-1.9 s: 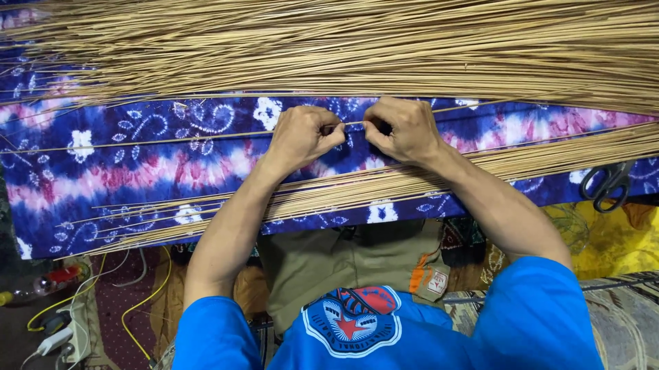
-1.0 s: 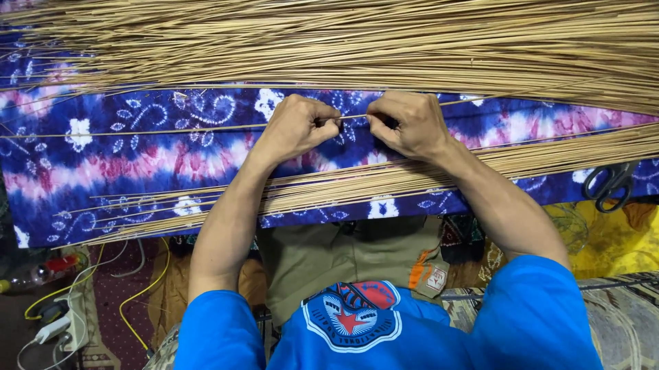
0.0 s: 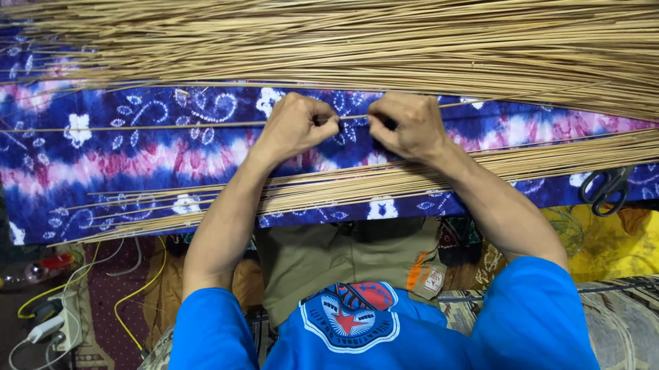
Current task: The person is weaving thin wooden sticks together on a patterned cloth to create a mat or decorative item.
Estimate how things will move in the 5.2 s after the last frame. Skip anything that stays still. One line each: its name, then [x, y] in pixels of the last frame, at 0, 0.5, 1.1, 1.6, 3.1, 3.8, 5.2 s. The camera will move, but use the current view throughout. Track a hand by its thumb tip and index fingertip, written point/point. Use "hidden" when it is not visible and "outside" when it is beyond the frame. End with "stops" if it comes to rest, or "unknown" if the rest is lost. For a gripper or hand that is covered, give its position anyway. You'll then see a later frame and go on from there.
left hand: [339, 121]/[336, 124] [332, 125]/[332, 126] [346, 132]/[338, 141] [336, 124]/[330, 129] [350, 124]/[332, 133] [350, 124]/[331, 137] [349, 129]/[350, 127]
right hand: [368, 116]/[371, 116] [371, 115]/[373, 115] [358, 126]/[363, 127] [366, 118]/[372, 119] [363, 117]/[367, 119] [361, 121]/[365, 122] [364, 118]/[381, 122]

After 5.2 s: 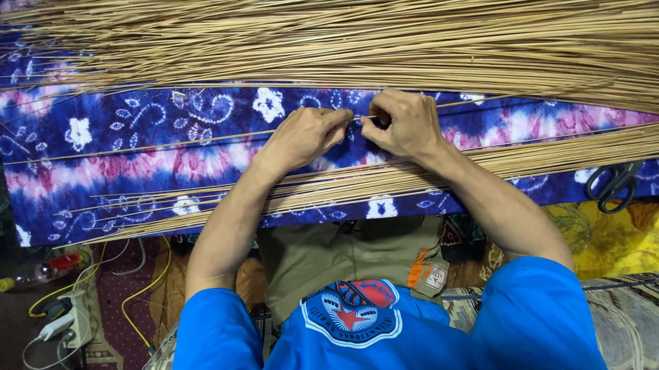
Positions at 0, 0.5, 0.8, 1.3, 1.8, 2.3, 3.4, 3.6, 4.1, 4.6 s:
long thin wooden stick: [274, 131] [272, 130] [272, 128] [272, 128] [277, 126] [275, 127] [270, 117] [270, 113] [269, 120] [270, 112]
left hand: [345, 127]/[347, 126] [346, 124]/[350, 122] [348, 124]/[349, 124] [348, 124]/[347, 124] [352, 121]/[348, 120] [354, 121]/[347, 121] [343, 115]/[342, 117] [327, 115]/[332, 113] [352, 117]/[348, 119] [335, 113]/[334, 111]
right hand: [361, 117]/[379, 120] [360, 117]/[378, 120] [360, 117]/[379, 120] [366, 113]/[377, 119] [366, 112]/[378, 119] [359, 114]/[377, 116] [364, 109]/[367, 111] [367, 105]/[372, 109] [357, 113]/[365, 114] [369, 103]/[376, 106]

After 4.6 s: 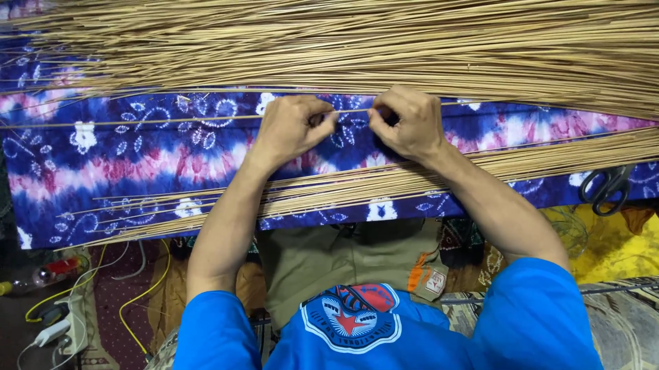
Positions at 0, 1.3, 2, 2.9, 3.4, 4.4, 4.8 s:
long thin wooden stick: [273, 116] [324, 108] [369, 112] [391, 98] [395, 109] stops
left hand: [336, 118]/[335, 115] [328, 113]/[328, 110] [333, 115]/[323, 119] [319, 103]/[319, 102] [342, 114]/[337, 112] [331, 119]/[335, 118] [328, 122]/[333, 122]
right hand: [369, 108]/[376, 111] [370, 108]/[378, 108] [369, 111]/[376, 114] [382, 102]/[384, 102] [367, 113]/[368, 112] stops

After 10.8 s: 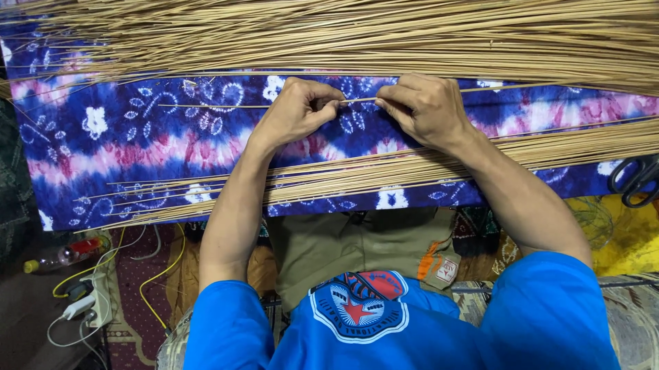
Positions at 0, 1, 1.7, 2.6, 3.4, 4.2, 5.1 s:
long thin wooden stick: [414, 95] [411, 94] [420, 89] [429, 105] [417, 104] [412, 105] [410, 101]
left hand: [333, 107]/[346, 103] [333, 106]/[347, 102] [337, 102]/[333, 91] [359, 114]/[368, 112] [357, 114]/[364, 107] stops
right hand: [379, 99]/[381, 99] [380, 98]/[382, 99] [382, 93]/[386, 89] [375, 108]/[380, 112] [379, 105]/[377, 108] [381, 104]/[375, 105] [382, 106]/[373, 101]

